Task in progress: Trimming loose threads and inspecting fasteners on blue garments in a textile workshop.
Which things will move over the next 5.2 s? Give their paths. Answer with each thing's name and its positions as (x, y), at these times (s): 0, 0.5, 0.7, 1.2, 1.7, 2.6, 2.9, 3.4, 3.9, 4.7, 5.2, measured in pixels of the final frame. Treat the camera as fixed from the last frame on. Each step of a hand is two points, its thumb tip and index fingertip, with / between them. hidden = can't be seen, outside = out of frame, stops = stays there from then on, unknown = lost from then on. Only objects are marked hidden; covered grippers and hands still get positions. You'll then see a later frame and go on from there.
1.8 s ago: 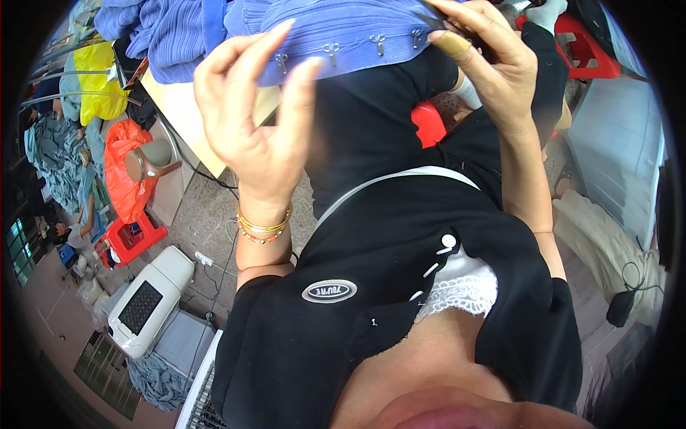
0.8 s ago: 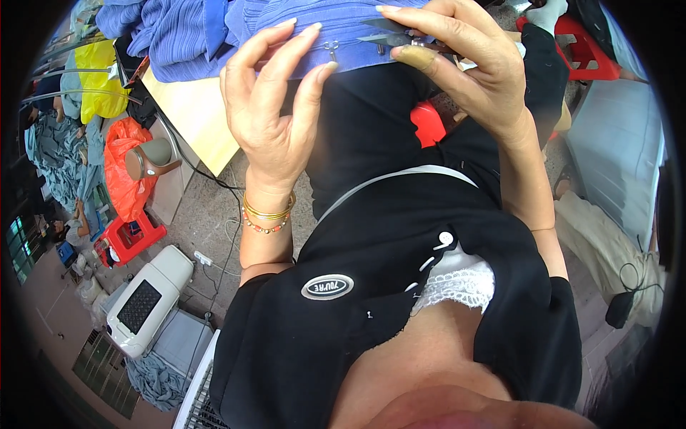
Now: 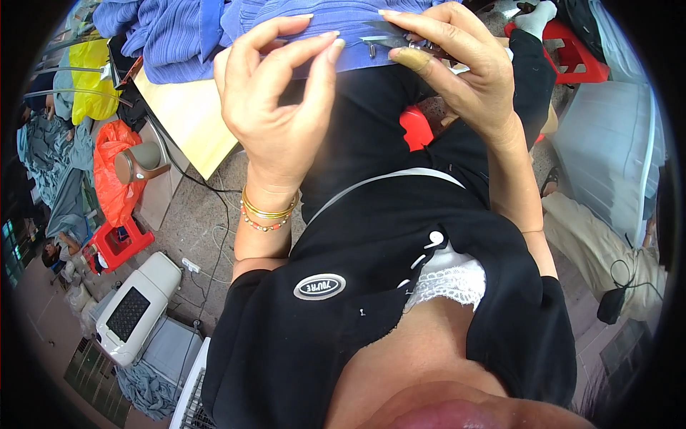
blue ribbed garment with metal hooks: (327, 21) (314, 24) (313, 25) (329, 20) (338, 9) (310, 36) (317, 34) (320, 27) (308, 32) (305, 28) (320, 16)
dark metal thread snips: (405, 41) (360, 44) (352, 44) (465, 39) (405, 50) (437, 42) (442, 44) (413, 52) (352, 62) (348, 59) (396, 48)
left hand: (335, 53)/(329, 36) (301, 43)/(299, 28) (303, 40)/(303, 28) (339, 62)/(340, 35) (347, 45)/(341, 38) (236, 79)/(230, 75) (236, 76)/(223, 57) (309, 61)/(304, 51) (283, 55)/(285, 51) (284, 54)/(287, 48) (308, 46)/(305, 40)
right hand: (396, 61)/(388, 8) (372, 61)/(352, 17) (366, 60)/(348, 18) (426, 48)/(423, 3) (398, 61)/(397, 27) (419, 60)/(418, 23) (427, 60)/(424, 21) (404, 74)/(395, 27) (366, 84)/(347, 34) (365, 75)/(357, 38) (396, 73)/(402, 28)

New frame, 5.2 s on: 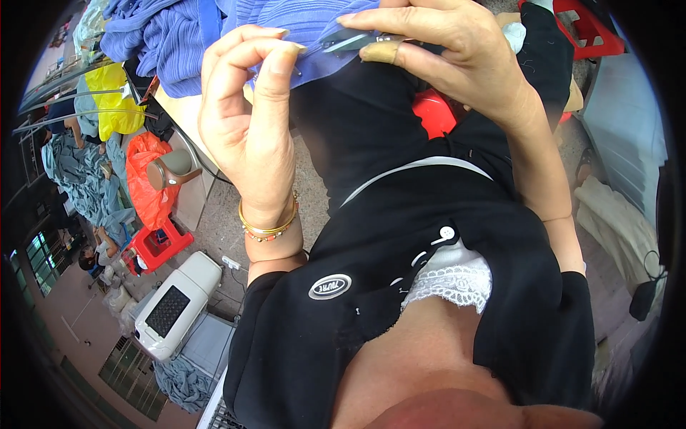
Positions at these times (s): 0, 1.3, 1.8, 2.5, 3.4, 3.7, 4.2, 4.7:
blue ribbed garment with metal hooks: (300, 21) (308, 25) (308, 25) (291, 18) outside outside outside outside
dark metal thread snips: (367, 40) (436, 23) (440, 31) (345, 40) (433, 27) (429, 26) (427, 22) (417, 26)
left hand: (291, 52)/(288, 47) (244, 69)/(232, 64) (333, 48)/(328, 38) (294, 42)/(291, 37) (331, 41)/(326, 30) (329, 43)/(322, 34) (329, 35)/(329, 23) (335, 33)/(326, 28)
right hand: (375, 64)/(364, 19) (421, 44)/(411, 5) (419, 50)/(409, 6) (361, 54)/(338, 16) (422, 45)/outside (422, 45)/outside (420, 40)/outside (414, 44)/outside

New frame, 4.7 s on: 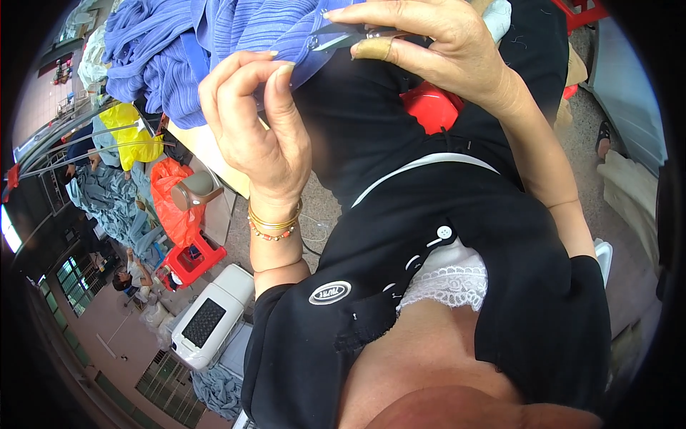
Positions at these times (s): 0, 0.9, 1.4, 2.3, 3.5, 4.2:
blue ribbed garment with metal hooks: (270, 28) (266, 18) (294, 26) (289, 17) (292, 45) (283, 40)
dark metal thread snips: (360, 35) (343, 34) outside outside outside (346, 41)
left hand: (289, 63)/(279, 61) (284, 52)/(278, 51) (296, 91)/(242, 72) (253, 98)/(244, 87) (237, 101)/(220, 85) (284, 66)/(272, 64)
right hand: (363, 53)/(337, 11) (345, 44)/(330, 13) outside outside (422, 19)/(414, 5) (352, 57)/(318, 31)

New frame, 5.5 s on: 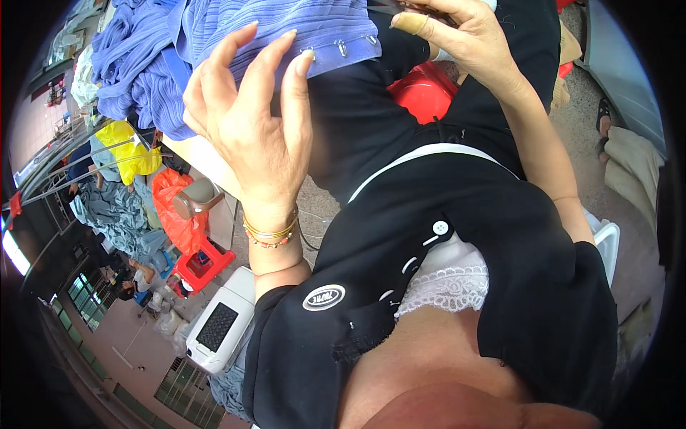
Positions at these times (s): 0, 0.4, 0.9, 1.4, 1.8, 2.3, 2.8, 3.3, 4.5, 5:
blue ribbed garment with metal hooks: (295, 26) (292, 19) (273, 21) (270, 21) (269, 18) (271, 45) (249, 65) (249, 65) (257, 50) (270, 37)
dark metal thread snips: (413, 10) (398, 24) (359, 31) (357, 28) (328, 39) (359, 30) (327, 48) (340, 43) (318, 16) (368, 26)
left hand: (305, 63)/(291, 44) (310, 49)/(300, 49) (281, 41)/(275, 41) (277, 38)/(273, 38) (278, 37)/(273, 39) (202, 92)/(203, 89) (193, 111)/(184, 98) (255, 73)/(245, 53) (269, 75)/(248, 69) (289, 65)/(287, 52)
right hand: (397, 25)/outside (395, 47)/(380, 14) (358, 49)/(338, 16) (362, 44)/(339, 6) (334, 46)/(320, 22) (346, 47)/(325, 19) (334, 75)/(302, 49) (339, 65)/(309, 35) (311, 28)/outside (365, 47)/(342, 12)

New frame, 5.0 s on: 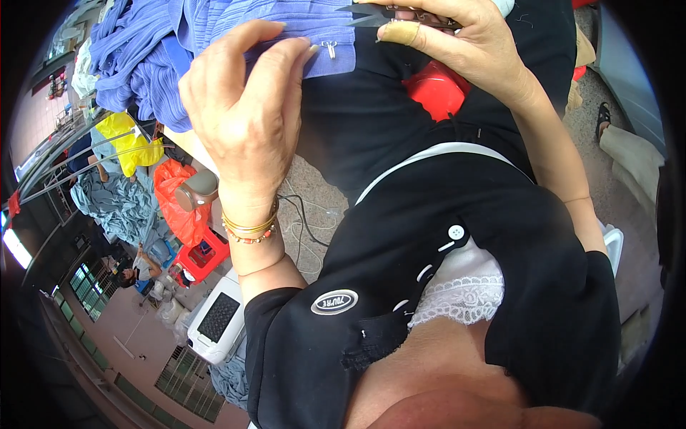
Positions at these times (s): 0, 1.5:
blue ribbed garment with metal hooks: (281, 24) (277, 10)
left hand: (302, 55)/(301, 41) (295, 28)/(283, 28)

